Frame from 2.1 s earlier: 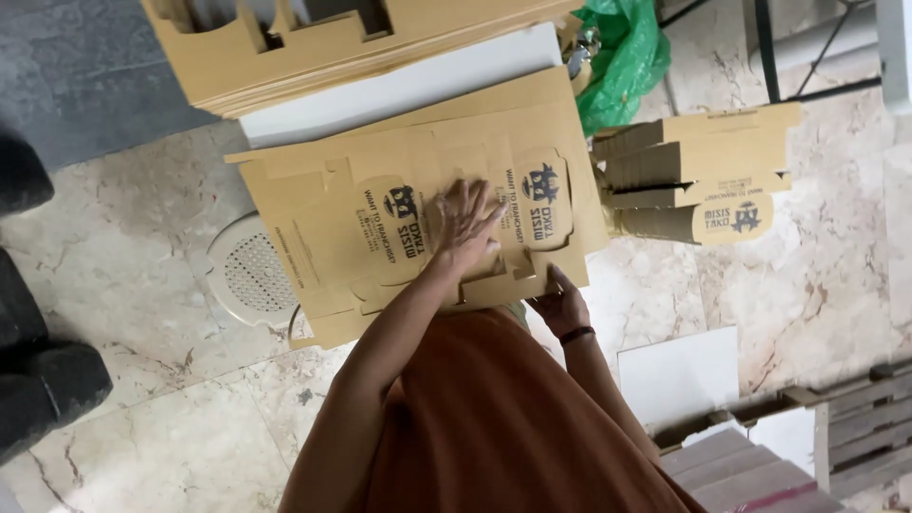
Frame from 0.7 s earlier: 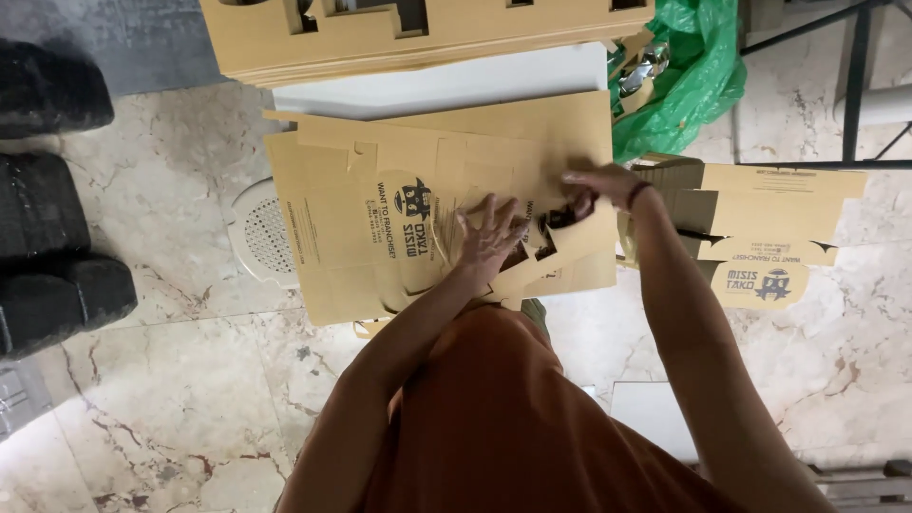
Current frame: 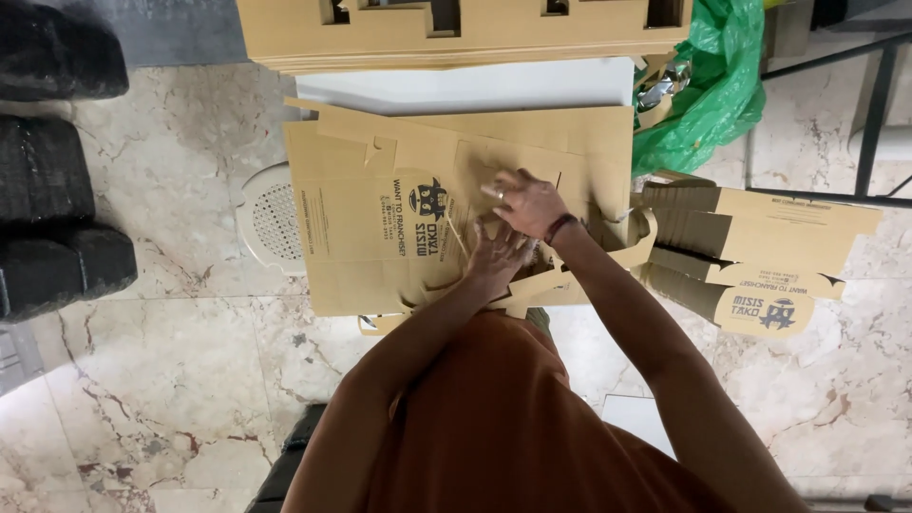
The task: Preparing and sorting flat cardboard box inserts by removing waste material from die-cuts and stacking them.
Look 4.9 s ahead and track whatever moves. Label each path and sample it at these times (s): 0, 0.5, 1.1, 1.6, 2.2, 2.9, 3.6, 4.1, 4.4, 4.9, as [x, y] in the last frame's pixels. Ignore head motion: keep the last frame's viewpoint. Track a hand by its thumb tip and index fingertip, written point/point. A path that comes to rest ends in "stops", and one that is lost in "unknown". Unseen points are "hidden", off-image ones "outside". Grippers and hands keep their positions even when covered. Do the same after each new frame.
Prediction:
printed die-cut cardboard box blank: [502, 221] [506, 213] [517, 215] [523, 208] [527, 230] [538, 241] [520, 259] stops
foil-backed cardboard waste trim: [556, 178] [540, 166] [594, 251] [577, 194] [530, 163] [492, 153] [457, 209] [448, 342] [460, 358] [480, 376]
left hand: [506, 260]/[531, 236] [503, 276]/[529, 250] [507, 272]/[529, 248] [506, 268]/[528, 225] [532, 241]/[553, 217] [516, 257]/[551, 231] [482, 398]/[494, 384] [336, 281]/[383, 272] [315, 351]/[362, 339] [408, 412]/[414, 395]
right hand: [495, 207]/[503, 200] [504, 181]/[500, 171] [748, 75]/[755, 75] [561, 180]/[569, 132] [559, 169]/[565, 166] [532, 158]/[501, 147] [434, 175]/[408, 150] [419, 363]/[409, 318] [455, 319]/[434, 300] [457, 364]/[471, 336]

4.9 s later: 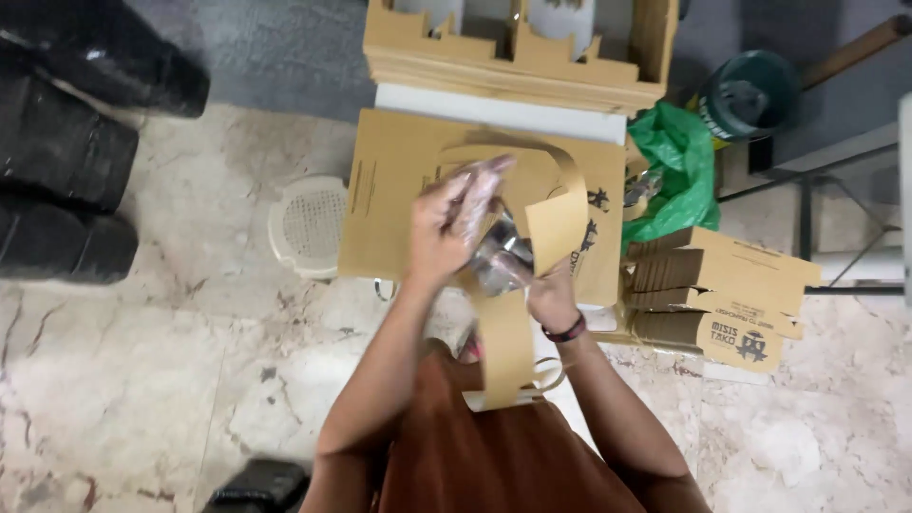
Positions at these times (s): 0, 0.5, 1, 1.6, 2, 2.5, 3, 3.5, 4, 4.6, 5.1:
foil-backed cardboard waste trim: [520, 249] [517, 186] [463, 207] [442, 252] [426, 239] [477, 318] [591, 298] [535, 302] [541, 287] [603, 253] [700, 210]
left hand: [491, 182]/[501, 164] [392, 212]/[441, 225] [460, 223]/[454, 221] [444, 228]/[449, 245] [385, 248]/[437, 210] [383, 295]/[429, 264] [614, 346]/[607, 261] [562, 285]/[542, 277] [548, 278]/[555, 275] [612, 211]/[631, 219] [785, 184]/[781, 167]
right hand: [495, 259]/[510, 235] [514, 228]/[527, 205] [434, 234]/[459, 205] [381, 278]/[413, 192] [378, 258]/[449, 189] [441, 327]/[460, 275] [592, 300]/[588, 292] [540, 322]/[577, 276] [514, 293]/[574, 225] [607, 235]/[617, 233] [699, 201]/[687, 219]

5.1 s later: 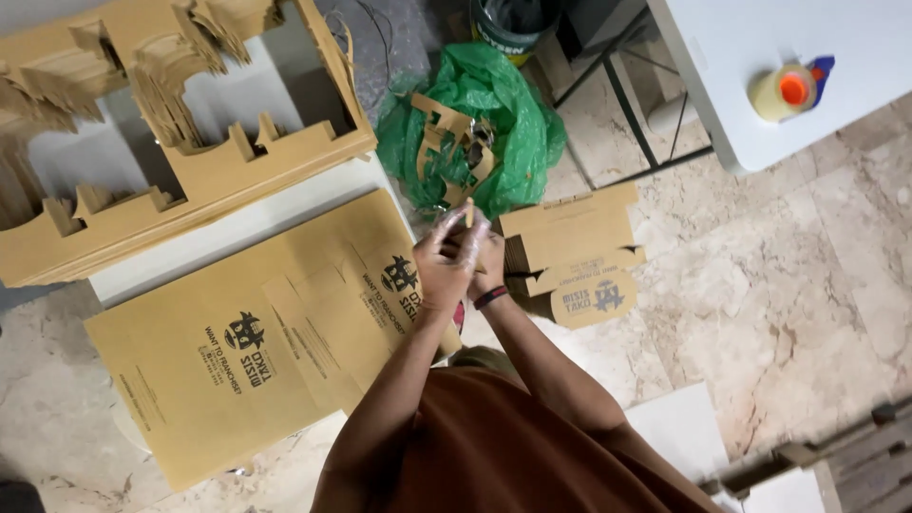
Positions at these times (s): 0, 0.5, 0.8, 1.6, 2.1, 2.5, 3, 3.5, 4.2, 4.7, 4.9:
printed die-cut cardboard box blank: [349, 311] [349, 311] [349, 311] [348, 303] [340, 310] [365, 331] [407, 341] [615, 316] [585, 242] [577, 247] [587, 243]
foil-backed cardboard waste trim: [465, 242] [481, 228] [436, 229] hidden hidden hidden hidden hidden hidden hidden hidden
left hand: [491, 224]/[477, 211] [494, 194]/[486, 191] [402, 178]/[401, 164] [356, 290]/[315, 245] [334, 302]/[307, 269] [315, 353]/[291, 319] [350, 440]/[353, 400] [292, 392]/[281, 370] [562, 307]/[535, 254] [543, 289]/[537, 272] [543, 286]/[541, 288]
right hand: [458, 234]/[461, 254] [471, 213]/[459, 207] [433, 244]/[440, 203] [514, 182]/[506, 172] [384, 385]/[390, 386] [366, 417]/[371, 438] [413, 391]/[415, 395] [658, 280]/[652, 276] [639, 198]/[641, 167] [643, 261]/[650, 238] [657, 255]/[651, 228]

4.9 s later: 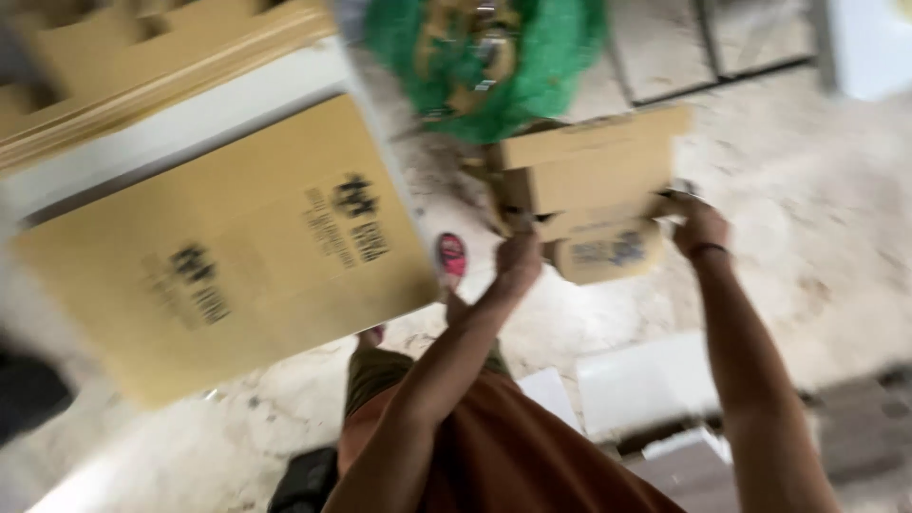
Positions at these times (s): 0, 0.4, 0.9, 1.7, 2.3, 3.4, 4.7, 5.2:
printed die-cut cardboard sheet: [235, 245] [235, 245] [276, 252] [229, 257] [232, 249] [255, 263] [221, 291] [227, 288]
left hand: [533, 249]/[530, 250] [335, 333]/[328, 313] [154, 383]/[140, 373] [120, 388]/[118, 380] [122, 387]/[117, 377] [120, 380]/[118, 370] [377, 297]/[322, 237] [340, 296]/[329, 234]
right hand: [678, 224]/[679, 188] [547, 256]/[551, 246] [441, 269]/[452, 261] [408, 270]/[429, 274] [408, 273]/[427, 277] [374, 285]/[401, 282] [382, 312]/[402, 313] [373, 302]/[398, 305]

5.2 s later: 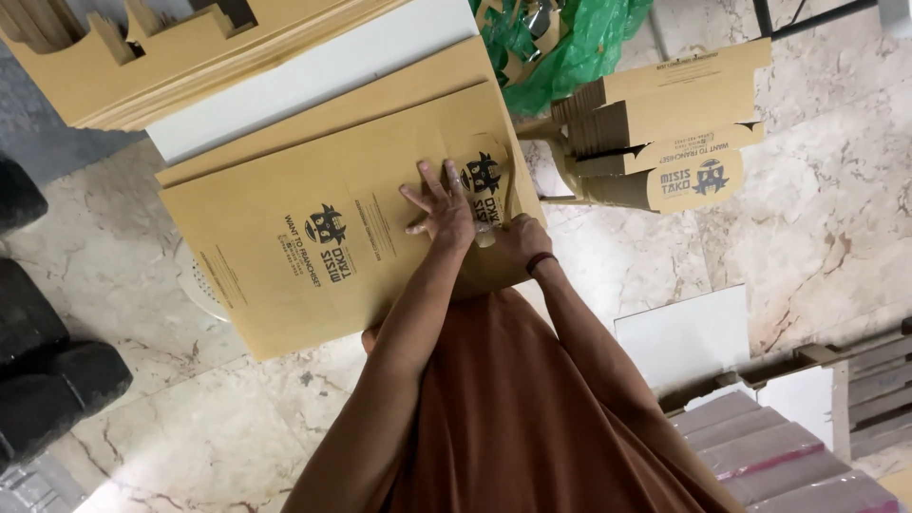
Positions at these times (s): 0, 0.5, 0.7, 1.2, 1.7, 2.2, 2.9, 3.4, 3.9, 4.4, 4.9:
printed die-cut cardboard sheet: [349, 221] [349, 217] [351, 220] [357, 228] [350, 228] [357, 227] [359, 226] [379, 225] [367, 220] [375, 217] [380, 218]
left hand: [454, 225]/[446, 165] [454, 217]/[458, 166] [456, 217]/[470, 170] [457, 217]/[472, 178] [455, 216]/[470, 174] [454, 217]/[462, 167] [357, 237]/[369, 178] [385, 263]/[437, 229] [385, 273]/[439, 237] [406, 268]/[450, 250] [422, 259]/[456, 230]
right hand: [489, 226]/[505, 233] [487, 165]/[497, 187] [475, 115]/[483, 145] [463, 151]/[472, 153] [448, 126]/[458, 160] [537, 222]/[559, 232] [374, 308]/[371, 304] [391, 304]/[384, 309] [401, 292]/[397, 304] [415, 295]/[412, 309] [448, 272]/[430, 279]

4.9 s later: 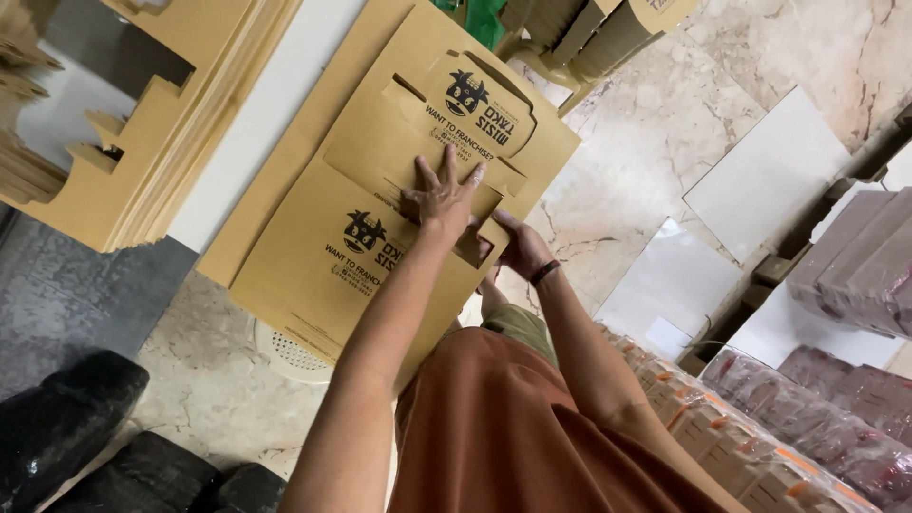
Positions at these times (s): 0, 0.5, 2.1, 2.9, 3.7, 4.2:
printed die-cut cardboard sheet: [405, 192] [405, 186] [405, 179] [411, 190] [409, 221] [400, 213]
left hand: [466, 211]/[481, 164] [506, 185]/[471, 125] [468, 164]/[482, 126] [294, 247]/[262, 227] [297, 302]/[270, 271] [387, 372]/[401, 315]
right hand: [496, 203]/[483, 222] [495, 205]/[495, 219] [500, 179]/[499, 189] [434, 321]/[447, 317] [408, 375]/[412, 378] [409, 373]/[407, 372]

